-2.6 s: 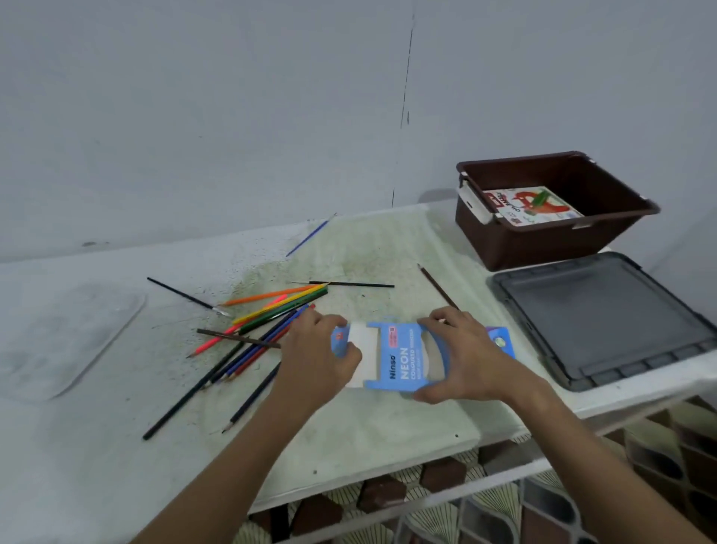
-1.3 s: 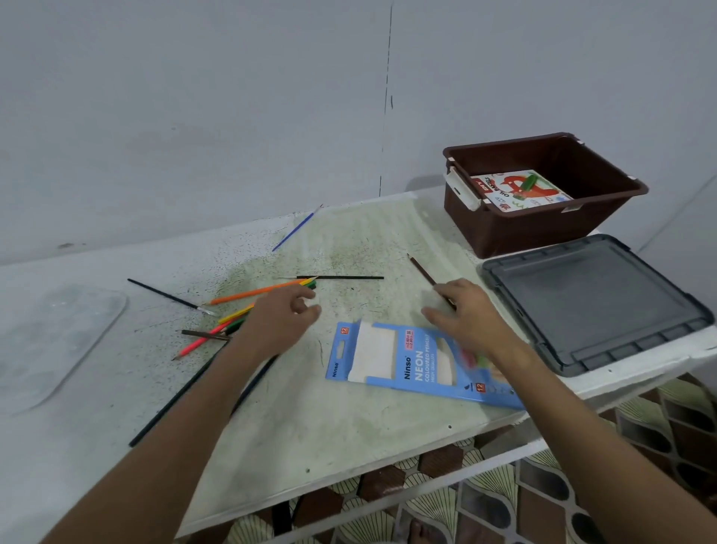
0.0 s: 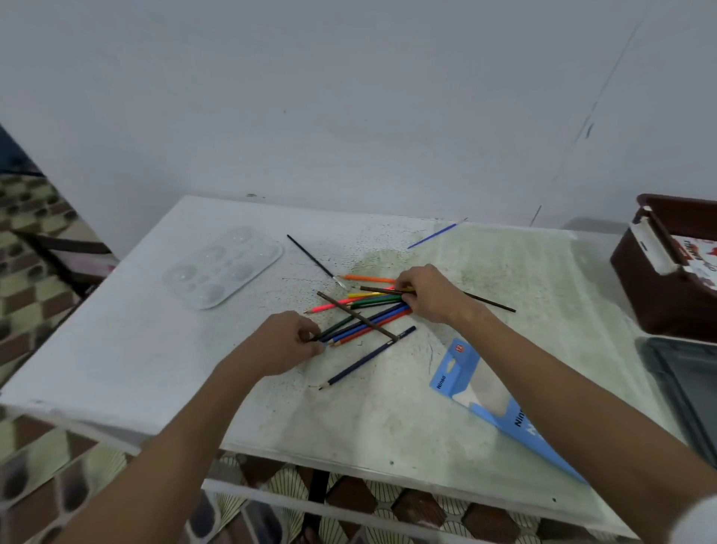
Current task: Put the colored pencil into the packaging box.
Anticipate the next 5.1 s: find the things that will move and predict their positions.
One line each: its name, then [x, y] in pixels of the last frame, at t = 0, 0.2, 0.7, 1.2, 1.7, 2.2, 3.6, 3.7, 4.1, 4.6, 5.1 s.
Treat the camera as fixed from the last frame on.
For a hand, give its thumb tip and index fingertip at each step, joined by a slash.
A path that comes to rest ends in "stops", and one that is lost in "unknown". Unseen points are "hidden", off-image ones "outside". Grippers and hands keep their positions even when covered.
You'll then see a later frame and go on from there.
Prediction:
blue colored pencil box: [515, 413] [515, 413] [515, 413] [515, 413] [515, 413] [515, 413] [533, 418] [531, 417] [537, 421] stops
dark brown pencil: [401, 292] [400, 290] [419, 300] [418, 327] [399, 279] [420, 278] [576, 408] stops
yellow pencil: [364, 295] [377, 298] [409, 305] [402, 333] [396, 294] [409, 278] [583, 411] [581, 409] [572, 409] stops
black and dark green pencil pair: [330, 331] [327, 334] [330, 339] [314, 333] [272, 272] [299, 282] [458, 326] [460, 330] [487, 367] [505, 387] [515, 398]
left hand: [325, 341]/[319, 334] [319, 342]/[319, 328] [318, 342]/[322, 338] [306, 334]/[312, 333] [299, 264]/[303, 269] [328, 230]/[338, 238] [438, 297]/[433, 309] [438, 303]/[434, 316] [475, 349]/[436, 363] [479, 370]/[467, 370] [490, 391]/[489, 368]
right hand: [406, 293]/[398, 289] [405, 293]/[396, 288] [408, 300]/[404, 288] [401, 332]/[393, 326] [394, 293]/[376, 274] [403, 263]/[399, 276] [540, 385]/[531, 382] [537, 382]/[527, 377] [529, 382]/[523, 378] [531, 381]/[523, 373] [533, 379]/[524, 365]

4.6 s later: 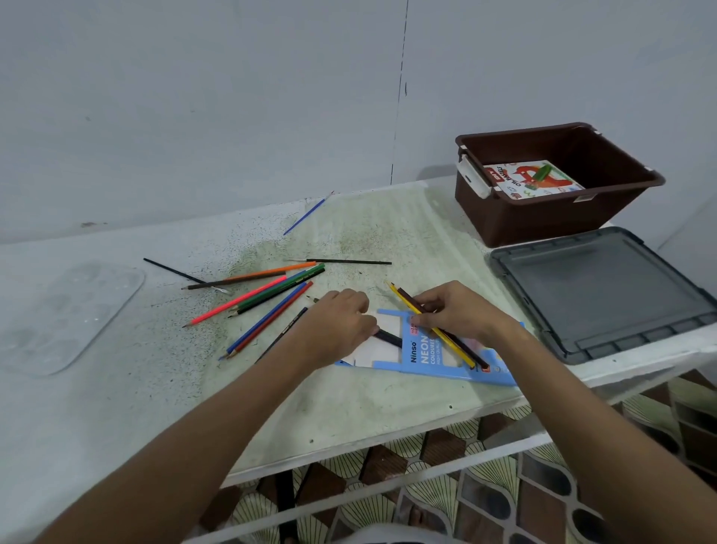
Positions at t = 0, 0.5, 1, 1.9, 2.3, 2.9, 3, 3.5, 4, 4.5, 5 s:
blue colored pencil box: [430, 349] [430, 349] [430, 348] [432, 351] [427, 346] [415, 340] [416, 340] [415, 340] [415, 338] [408, 338] [389, 339]
dark brown pencil: [441, 328] [442, 327] [439, 328] [400, 322] [343, 313] [372, 329] [374, 333] [375, 334] [375, 343] [354, 358] [354, 358]
yellow pencil: [432, 326] [432, 326] [430, 327] [398, 325] [340, 316] [372, 334] [374, 337] [375, 340] [375, 348] [354, 363] [354, 363]
black and dark green pencil pair: [375, 332] [381, 338] [388, 346] [379, 348] [379, 348] [379, 348] [379, 348] [379, 348] [373, 356] [349, 368] [331, 377]
left hand: [370, 326]/[362, 330] [382, 340]/[379, 320] [392, 347]/[393, 333] [359, 310]/[362, 298] [305, 312]/[305, 301] [362, 330]/[360, 322] [361, 336]/[359, 331] [358, 346]/[362, 330] [369, 352]/[378, 312] [346, 348]/[360, 333] [320, 331]/[329, 325]
right hand: [412, 318]/[405, 314] [413, 316]/[405, 307] [409, 318]/[404, 314] [407, 340]/[404, 306] [411, 378]/[405, 304] [397, 372]/[391, 305] [396, 372]/[391, 306] [397, 372]/[393, 307] [396, 371]/[393, 305] [390, 371]/[386, 307] [368, 368]/[361, 308]

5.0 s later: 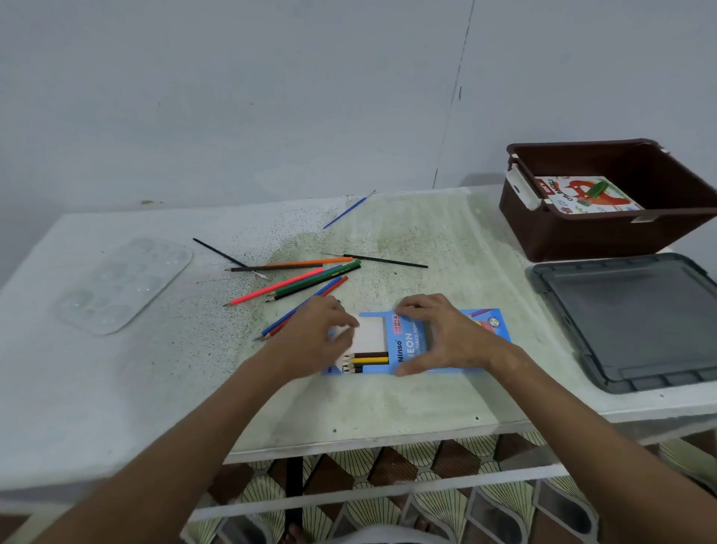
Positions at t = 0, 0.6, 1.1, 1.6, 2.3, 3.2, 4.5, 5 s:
blue and red pencil pair: [303, 308] [302, 305] [284, 311] [241, 290] [312, 316] [360, 341] [365, 348] [365, 348]
navy blue pencil: [302, 339] [302, 339] [287, 337] [300, 296] [333, 284] [376, 313] [381, 307] [345, 338]
dark green pencil: [315, 283] [315, 283] [315, 283] [312, 284] [344, 278] [375, 306] [383, 304] [349, 334]
left hand: [352, 326]/[361, 320] [292, 320]/[283, 306] [256, 328]/[262, 320] [212, 313]/[218, 306] [275, 320]/[283, 319] [320, 339]/[330, 332] [357, 311]/[359, 304] [317, 336]/[325, 325]
right hand: [396, 368]/[394, 307] [333, 293]/[327, 293] [331, 317]/[324, 311] [338, 281]/[334, 276] [375, 273]/[372, 276] [410, 313]/[404, 307] [400, 307]/[393, 296] [399, 381]/[392, 311]

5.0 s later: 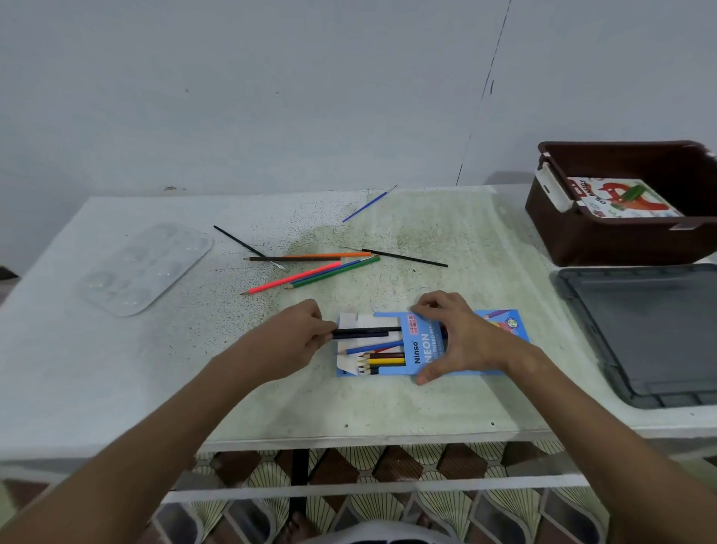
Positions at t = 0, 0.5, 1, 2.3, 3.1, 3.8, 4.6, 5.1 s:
navy blue pencil: [361, 334] [383, 329] [385, 332] [383, 331] [378, 335] stops
dark green pencil: [364, 330] [383, 324] [385, 329] [383, 326] [378, 330] stops
neon pink and brown pencil pair: [292, 277] [292, 277] [292, 277] [292, 277] [292, 277] [294, 261] [272, 230] [260, 247]
green pencil: [334, 273] [334, 273] [334, 273] [334, 273] [334, 273] [329, 273] [334, 247] [317, 248]
left hand: [332, 330]/[341, 320] [369, 320]/[371, 317] [369, 337]/[371, 333] [368, 319]/[385, 312] [322, 287]/[329, 276] [270, 273]/[277, 272] [251, 241]/[262, 239] [240, 265]/[248, 263]
right hand: [414, 380]/[409, 309] [409, 375]/[410, 304] [408, 372]/[409, 303] [405, 365]/[408, 299] [385, 320]/[388, 279] [370, 263]/[365, 256] [382, 244]/[377, 244] [358, 251]/[358, 250]

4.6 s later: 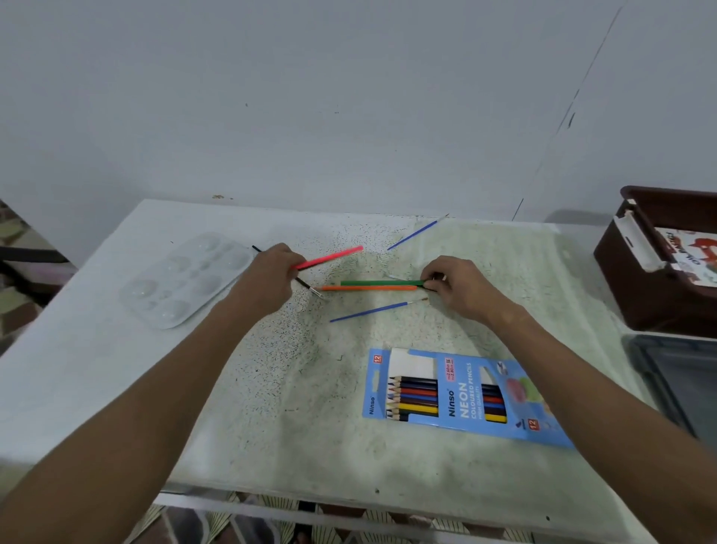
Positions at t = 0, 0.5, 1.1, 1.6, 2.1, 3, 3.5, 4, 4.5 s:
neon pink and brown pencil pair: [319, 261] [303, 278] [310, 286] [414, 379] [407, 375] [410, 382] [410, 382] [410, 382] [420, 381]
green pencil: [381, 283] [361, 281] [356, 291] [438, 347] [436, 364] [445, 368] [425, 347] [383, 359] [392, 365]
orange pencil: [367, 288] [363, 288] [364, 292] [439, 341] [433, 355] [440, 356] [428, 340] [381, 355] [404, 359]
left hand: [294, 265]/[304, 263] [280, 288]/[288, 286] [292, 300]/[300, 293] [376, 353]/[385, 358] [357, 348]/[375, 341] [411, 346]/[413, 331] [381, 330]/[388, 322] [345, 341]/[338, 349] [408, 380]/[405, 331]
right hand: [430, 281]/[425, 281] [403, 286]/[403, 284] [392, 289]/[390, 288] [477, 352]/[473, 347] [477, 365]/[468, 350] [476, 363]/[466, 351] [449, 372]/[456, 326] [441, 434]/[447, 347] [436, 426]/[446, 345]

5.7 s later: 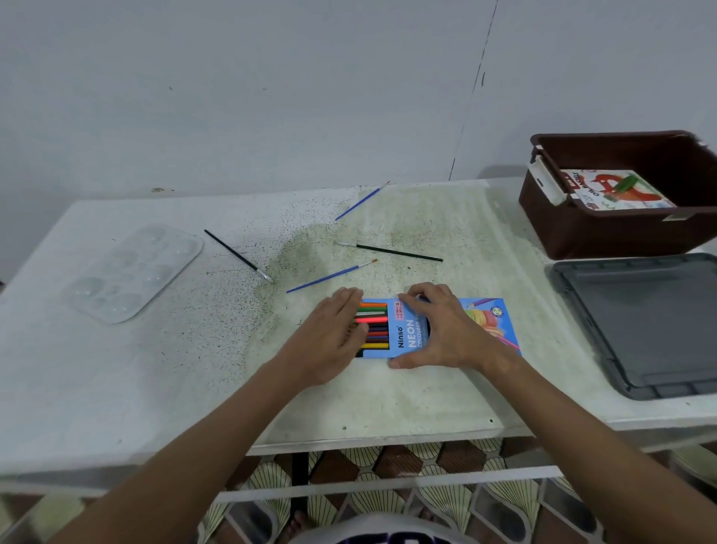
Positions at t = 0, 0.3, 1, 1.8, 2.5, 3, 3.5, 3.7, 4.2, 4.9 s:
blue colored pencil box: [421, 328] [421, 328] [422, 327] [421, 331] [415, 335] [412, 336] [409, 327] [408, 323] [408, 326] [382, 330]
left hand: [364, 320]/[360, 288] [350, 312]/[353, 306] [357, 320]/[352, 323] [359, 323]/[328, 300] [359, 318]/[347, 339] [359, 328]/[325, 301] [364, 316]/[360, 311] [360, 315]/[364, 311] [364, 327]/[340, 269] [339, 368]/[340, 301]
right hand: [388, 360]/[398, 294] [390, 361]/[398, 294] [388, 357]/[399, 294] [390, 362]/[402, 306] [378, 365]/[383, 312] [374, 367]/[385, 315] [363, 358]/[375, 303] [364, 353]/[378, 298] [362, 358]/[375, 304] [343, 373]/[356, 299]

